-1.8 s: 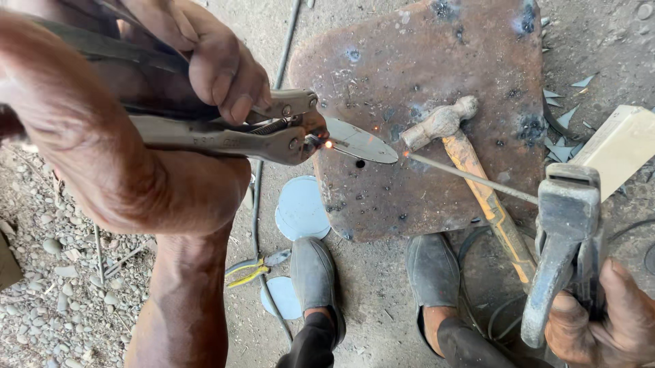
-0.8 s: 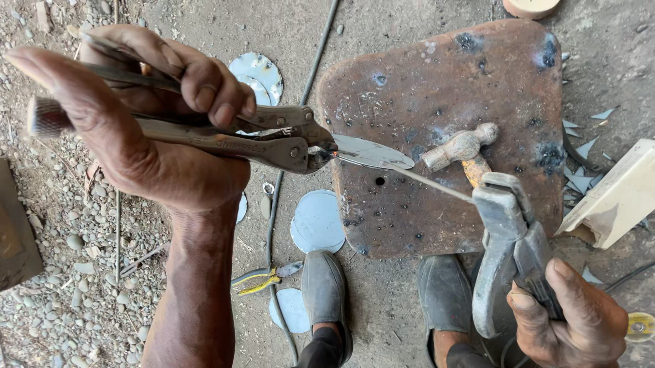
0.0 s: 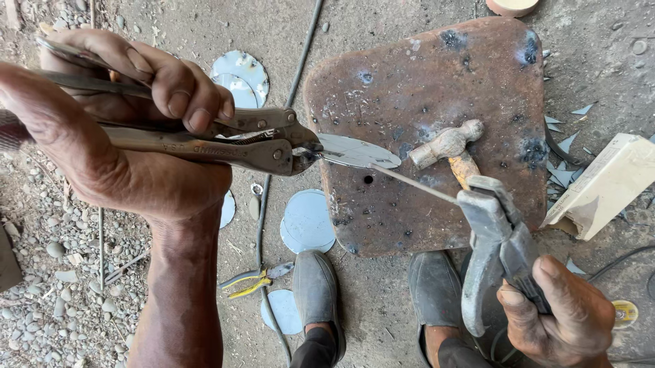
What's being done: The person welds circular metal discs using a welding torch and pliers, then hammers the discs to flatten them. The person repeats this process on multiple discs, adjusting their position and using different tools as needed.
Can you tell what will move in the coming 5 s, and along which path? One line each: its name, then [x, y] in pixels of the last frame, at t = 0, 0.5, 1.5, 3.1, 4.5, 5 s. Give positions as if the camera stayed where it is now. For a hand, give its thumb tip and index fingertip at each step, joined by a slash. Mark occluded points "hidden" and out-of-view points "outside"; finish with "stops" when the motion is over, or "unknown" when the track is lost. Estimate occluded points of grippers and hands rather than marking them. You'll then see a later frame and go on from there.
steel locking pliers: [182, 138] [176, 149] [176, 150] [197, 157] hidden [138, 209]
gray metal disc: [356, 152] [351, 155] [350, 154] [352, 155] hidden [198, 211]
welding electrode holder with rod: [505, 248] [489, 256] [487, 253] [576, 56] hidden [517, 84]
yellow and black handled pliers: [260, 279] [260, 279] [260, 279] [260, 279] [260, 279] [241, 283]
left hand: [12, 122]/[155, 105] [0, 147]/[143, 124] [32, 140]/[151, 115] [87, 134]/[160, 115] unknown
right hand: [507, 296]/[544, 261] [501, 297]/[534, 268] [494, 294]/[526, 264] [576, 99]/[593, 58] [298, 298]/[266, 280] [218, 272]/[204, 247]

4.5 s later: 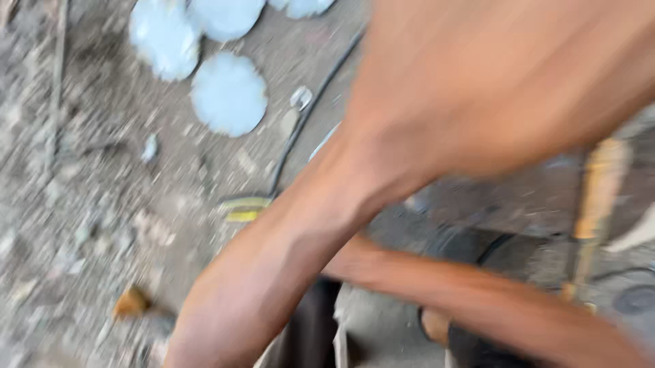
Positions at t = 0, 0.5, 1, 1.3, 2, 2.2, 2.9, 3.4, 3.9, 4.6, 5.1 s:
steel locking pliers: hidden [480, 66] [440, 65] [506, 137] [424, 92] [467, 94] outside outside outside hidden hidden
gray metal disc: hidden hidden [640, 165] outside [613, 111] outside [605, 115] [553, 104] [554, 96] [556, 99] [576, 96]
yellow and black handled pliers: [246, 209] [235, 203] [428, 261] [605, 279] [470, 246] [480, 247] [475, 231] [461, 215] [452, 214] [451, 214] [456, 215]
right hand: [323, 240]/[288, 212] [238, 190]/[224, 155] [450, 325]/[436, 289] [628, 295]/[599, 247] [515, 281]/[487, 266] [512, 301]/[500, 276] [551, 301]/[503, 264] [533, 278]/[491, 247] [523, 274]/[488, 248] [517, 271]/[482, 244] [535, 271]/[481, 229]

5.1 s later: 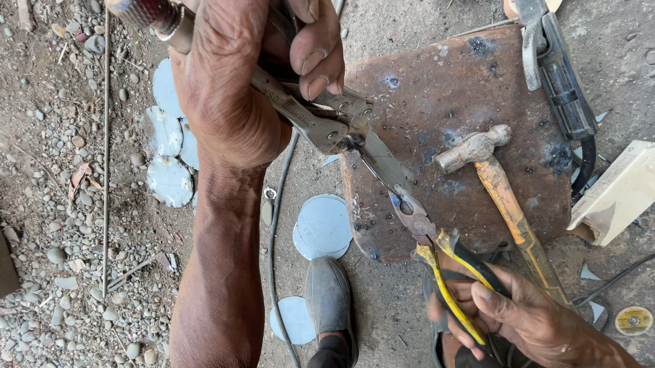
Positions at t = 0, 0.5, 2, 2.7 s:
steel locking pliers: [281, 90] [283, 95] [292, 96] [364, 216]
gray metal disc: [383, 158] [383, 163] [384, 159] [387, 178]
yellow and black handled pliers: [438, 249] [440, 252] [440, 252] [447, 287]
left hand: outside/[299, 43] [246, 6]/[298, 48] [221, 27]/[260, 69] [330, 316]/[328, 331]
right hand: [475, 287]/[433, 259] [474, 292]/[429, 265] [482, 292]/[433, 262] [474, 334]/[451, 323]

